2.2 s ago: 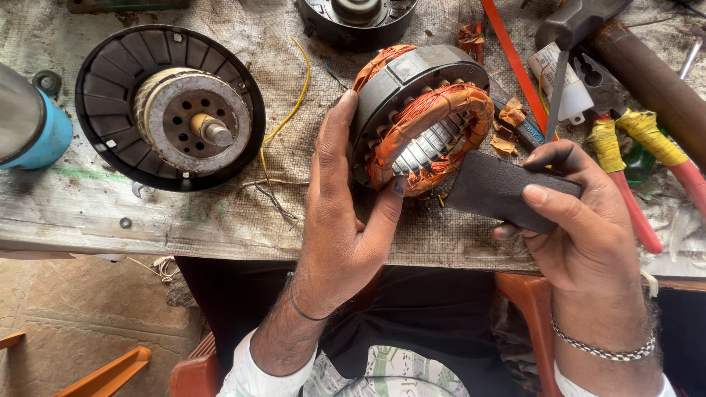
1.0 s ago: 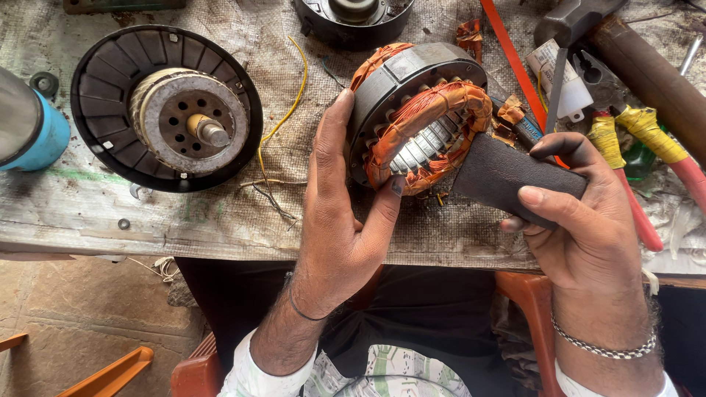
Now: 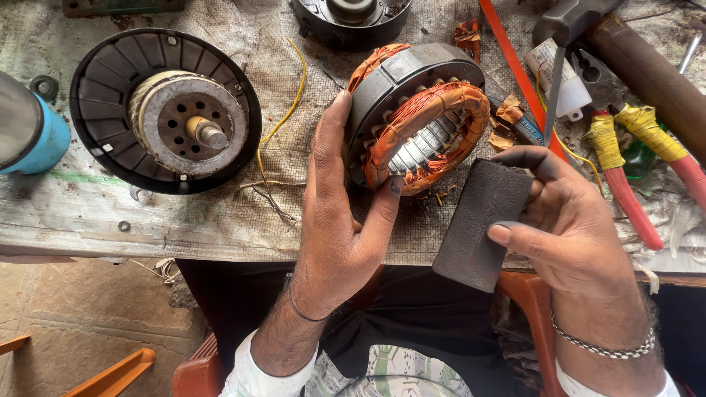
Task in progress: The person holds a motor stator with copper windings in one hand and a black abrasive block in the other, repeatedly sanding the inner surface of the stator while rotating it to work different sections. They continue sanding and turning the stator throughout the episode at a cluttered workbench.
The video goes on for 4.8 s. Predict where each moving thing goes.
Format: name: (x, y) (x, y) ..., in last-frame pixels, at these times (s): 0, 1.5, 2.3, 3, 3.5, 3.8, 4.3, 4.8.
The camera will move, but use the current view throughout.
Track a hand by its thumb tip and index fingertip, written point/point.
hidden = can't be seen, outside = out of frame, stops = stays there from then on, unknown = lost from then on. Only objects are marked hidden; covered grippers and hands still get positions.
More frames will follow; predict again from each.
motor stator with copper windings: (416, 119) (416, 121) (417, 124) (431, 132) (433, 135) (437, 138) stops
black abrasive block: (483, 225) (491, 215) (484, 200) (473, 213) (482, 206) (473, 198) (469, 204) (465, 206)
left hand: (390, 184)/(336, 109) (391, 202)/(344, 115) (392, 208)/(350, 119) (402, 216)/(376, 131) (405, 216)/(377, 132) (407, 219)/(385, 135) (414, 220)/(392, 138) (412, 216)/(395, 138)
right hand: (503, 233)/(506, 160) (467, 225)/(466, 174) (449, 224)/(452, 175) (443, 226)/(445, 180) (445, 205)/(444, 180) (436, 198)/(444, 186) (437, 217)/(440, 190) (429, 214)/(435, 198)

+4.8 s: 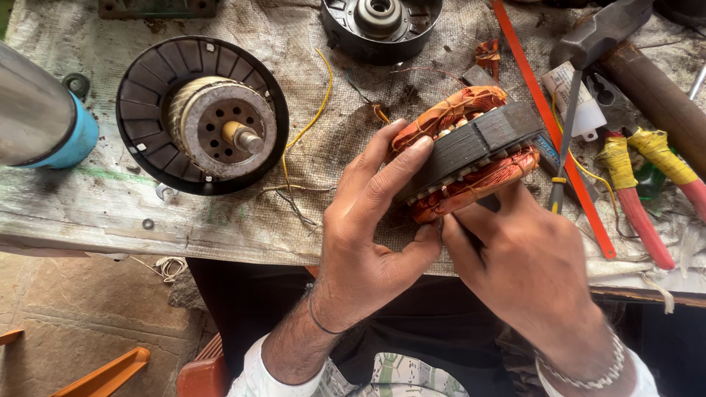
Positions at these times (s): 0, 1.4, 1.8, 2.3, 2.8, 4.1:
black abrasive block: (481, 218) (475, 216) (472, 213) (472, 211) (467, 211) (476, 223)

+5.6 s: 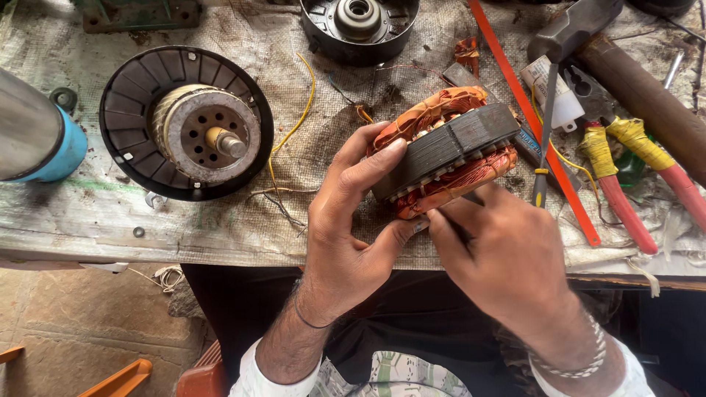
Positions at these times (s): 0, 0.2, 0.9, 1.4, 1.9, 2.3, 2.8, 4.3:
black abrasive block: (464, 214) (464, 214) (454, 210) (455, 208) (450, 206) (451, 205) (459, 198) (460, 216)
left hand: (421, 220)/(399, 154) (423, 219)/(401, 155) (415, 219)/(399, 156) (411, 215)/(398, 150) (413, 213)/(396, 150) (408, 216)/(396, 144) (407, 214)/(395, 139) (411, 215)/(397, 153)
right hand: (434, 221)/(435, 211) (432, 221)/(438, 217) (425, 230)/(427, 208) (425, 227)/(429, 213) (424, 227)/(430, 213) (422, 229)/(426, 212) (427, 216)/(443, 210) (434, 219)/(439, 200)

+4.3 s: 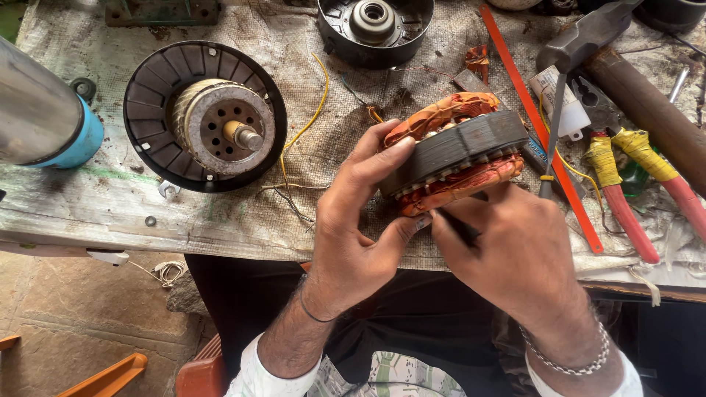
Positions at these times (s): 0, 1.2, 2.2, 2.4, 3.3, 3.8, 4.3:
motor stator with copper windings: (453, 153) (453, 155) (451, 152) (448, 150) (431, 154) (442, 163) (424, 151)
black abrasive block: (466, 218) (465, 219) (464, 218) (460, 219) (439, 211) (447, 231) (427, 217)
left hand: (418, 216)/(408, 153) (416, 217)/(409, 154) (413, 217)/(405, 150) (410, 219)/(397, 148) (405, 209)/(382, 140) (404, 226)/(387, 156) (393, 216)/(362, 150)
right hand: (440, 220)/(445, 203) (437, 229)/(444, 211) (436, 224)/(445, 206) (432, 226)/(436, 201) (413, 225)/(423, 211) (422, 230)/(436, 215) (407, 216)/(421, 213)

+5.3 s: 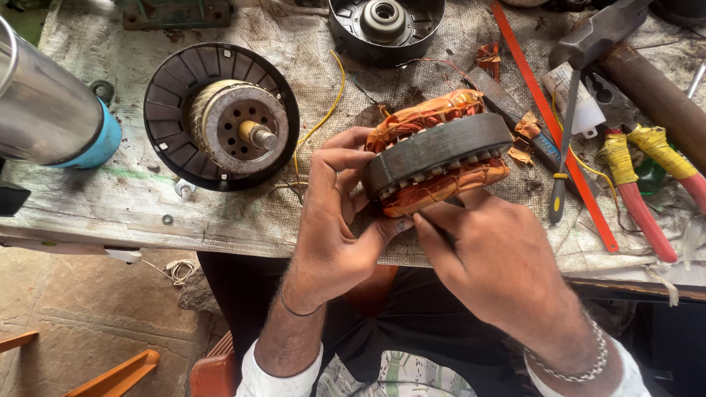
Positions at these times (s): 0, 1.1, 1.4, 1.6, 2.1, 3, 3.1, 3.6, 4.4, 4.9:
left hand: (400, 220)/(372, 156) (397, 216)/(367, 152) (395, 217)/(370, 155) (398, 216)/(367, 152) (403, 217)/(370, 155) (399, 214)/(365, 150) (401, 216)/(369, 153) (405, 215)/(369, 152) (402, 213)/(368, 154) (453, 216)/(372, 106)
right hand: (419, 226)/(426, 221) (416, 214)/(433, 217) (414, 213)/(418, 213) (407, 212)/(412, 211) (413, 212)/(414, 205) (410, 209)/(421, 210) (414, 208)/(418, 213) (413, 202)/(415, 200) (410, 204)/(420, 196) (402, 213)/(410, 207)

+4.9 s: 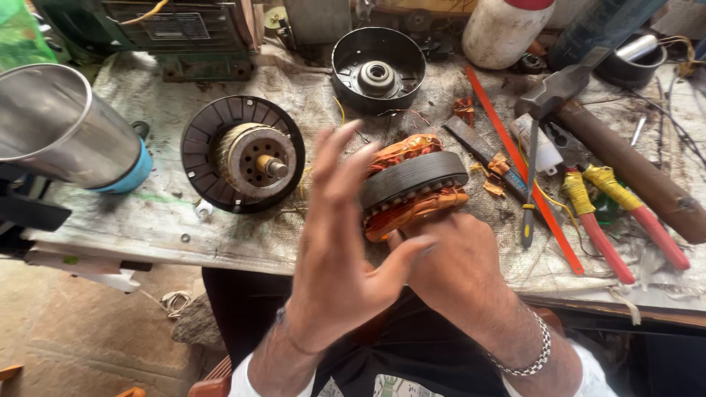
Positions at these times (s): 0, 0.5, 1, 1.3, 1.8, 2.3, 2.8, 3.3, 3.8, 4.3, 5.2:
motor stator with copper windings: (413, 185) (412, 178) (433, 174) (438, 181) stops
left hand: (431, 234)/(363, 144) (459, 211)/(420, 111) (467, 194)/(417, 93) (458, 210)/(420, 132) (459, 219)/(413, 149) (445, 208)/(416, 144) (444, 211)/(407, 158) (431, 207)/(409, 156) (428, 206)/(409, 156) (430, 205)/(410, 155) (434, 207)/(412, 155)
right hand: (392, 237)/(399, 232) (397, 241)/(409, 234) (418, 223)/(432, 221) (425, 245)/(442, 242) (436, 255)/(457, 250) (425, 239)/(445, 247) (433, 236)/(458, 250) (423, 228)/(443, 233) (422, 230)/(443, 235) (426, 230)/(442, 236) (426, 226)/(441, 232)

